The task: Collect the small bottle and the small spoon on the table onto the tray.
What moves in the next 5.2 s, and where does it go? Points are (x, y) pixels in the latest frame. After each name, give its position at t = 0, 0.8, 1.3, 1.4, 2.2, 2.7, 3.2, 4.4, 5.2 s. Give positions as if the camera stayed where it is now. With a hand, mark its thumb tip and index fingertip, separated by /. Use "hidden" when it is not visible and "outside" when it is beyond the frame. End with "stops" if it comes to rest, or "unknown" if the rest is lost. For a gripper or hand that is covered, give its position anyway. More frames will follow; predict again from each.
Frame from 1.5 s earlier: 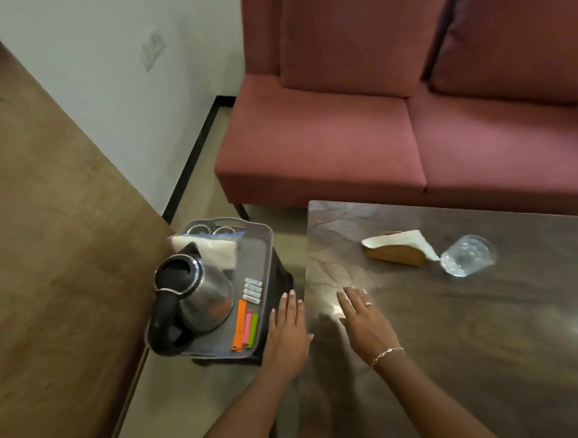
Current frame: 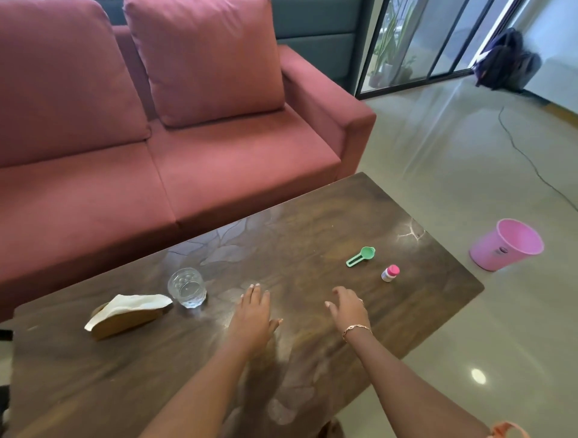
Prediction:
small green plastic measuring spoon: (362, 256) (362, 256) (360, 256) (363, 250) (412, 249) (383, 239) (299, 290) outside outside
small white bottle with pink cap: (390, 273) (390, 273) (390, 273) (390, 273) (394, 272) (353, 256) (250, 342) outside hidden
left hand: (283, 312)/(269, 284) (330, 253)/(316, 237) (336, 247)/(322, 233) (340, 250)/(327, 235) (388, 268)/(392, 265) (354, 254)/(350, 247) (245, 350)/(240, 338) outside outside
right hand: (331, 296)/(337, 287) (354, 258)/(354, 258) (352, 257)/(354, 261) (355, 251)/(361, 253) (408, 256)/(416, 255) (385, 244)/(389, 246) (307, 301)/(303, 293) outside outside

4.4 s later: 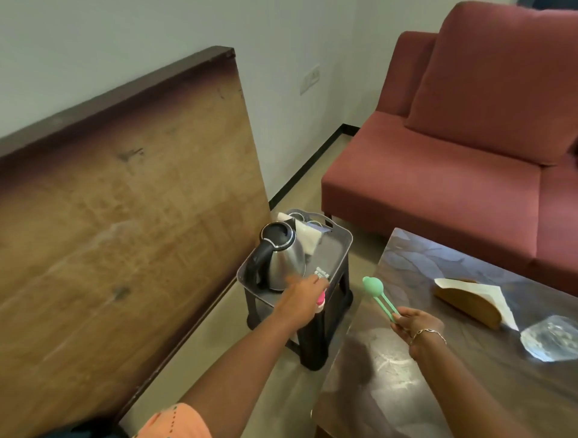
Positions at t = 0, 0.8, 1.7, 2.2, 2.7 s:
small green plastic measuring spoon: (379, 295) (356, 245) (335, 249) stops
small white bottle with pink cap: (320, 301) hidden hidden (317, 250) (321, 250)
left hand: (315, 297)/(321, 287) (314, 271)/(323, 258) (322, 256)/(324, 265) (328, 284)/(323, 260) (323, 293)/(323, 268)
right hand: (394, 323)/(395, 316) (376, 246)/(372, 241) (340, 238)/(336, 238) (338, 245)/(336, 241) (343, 269)/(339, 257)

